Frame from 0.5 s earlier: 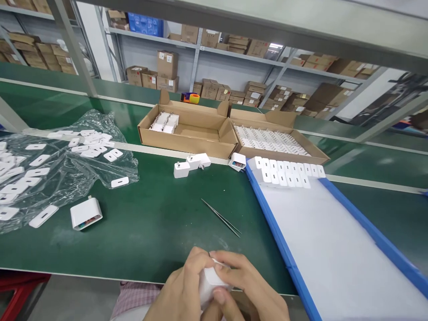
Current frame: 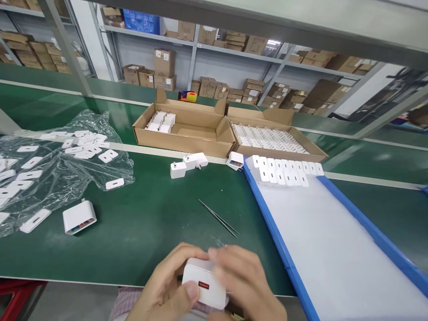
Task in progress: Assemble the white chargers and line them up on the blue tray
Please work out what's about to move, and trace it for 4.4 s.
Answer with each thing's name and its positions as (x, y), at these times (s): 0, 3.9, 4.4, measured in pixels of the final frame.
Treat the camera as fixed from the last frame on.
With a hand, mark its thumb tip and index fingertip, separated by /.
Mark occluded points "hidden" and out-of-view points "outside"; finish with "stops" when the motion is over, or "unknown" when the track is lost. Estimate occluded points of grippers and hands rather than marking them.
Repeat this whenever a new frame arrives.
white charger: (204, 283) (309, 177) (309, 177)
white charger: (178, 169) (148, 204) (58, 234)
left hand: (201, 277)/(212, 264) (155, 214)/(124, 196) (104, 222)/(88, 215)

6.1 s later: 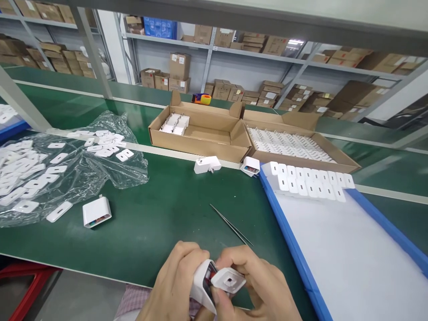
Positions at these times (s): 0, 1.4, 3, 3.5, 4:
white charger: (203, 284) (198, 283) (198, 289) (216, 307) (218, 287)
white charger end cap: (228, 280) (213, 264) hidden (224, 298) (221, 286)
left hand: (204, 282)/(210, 257) (225, 306)/(214, 267) (217, 308)/(204, 262) outside/(211, 300) (207, 273)/(213, 265)
right hand: (223, 285)/(214, 276) (220, 260)/(212, 265) unknown

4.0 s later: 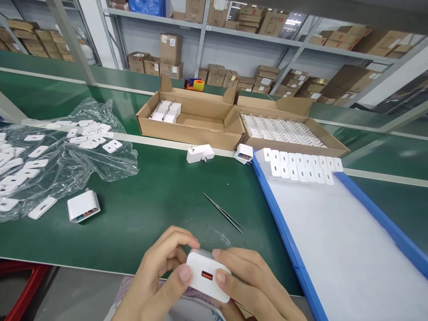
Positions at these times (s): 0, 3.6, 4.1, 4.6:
white charger: (208, 274) (341, 186) (344, 172) (337, 177)
white charger: (194, 155) (194, 155) (194, 155) (180, 163)

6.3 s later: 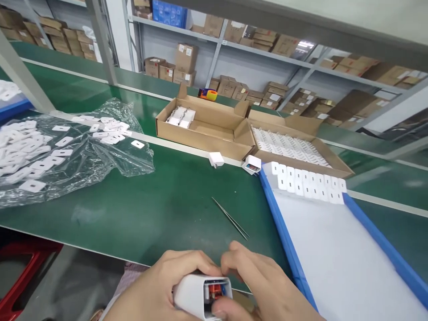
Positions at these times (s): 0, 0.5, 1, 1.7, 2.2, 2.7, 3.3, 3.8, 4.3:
white charger: (201, 296) (200, 313) (202, 267) (206, 262) (201, 271) (198, 279) (212, 258) (213, 257) (215, 265)
white charger end cap: hidden hidden (270, 270) (234, 254) (220, 260) (204, 267) (214, 260) (216, 261) (220, 271)
left hand: outside/(220, 284) outside/(235, 311) (197, 248)/(221, 237) (221, 267)/(218, 252) (222, 278)/(220, 256) (200, 271)/(209, 257) (207, 252)/(205, 232) (210, 253)/(211, 231) (212, 267)/(213, 240)
right hand: (215, 300)/(217, 278) (228, 308)/(214, 308) (269, 276)/(263, 263) (245, 262)/(233, 252) unknown

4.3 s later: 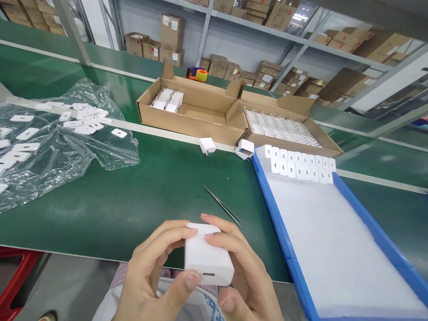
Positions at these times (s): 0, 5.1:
right hand: (220, 281)/(204, 242) (212, 147)/(217, 136)

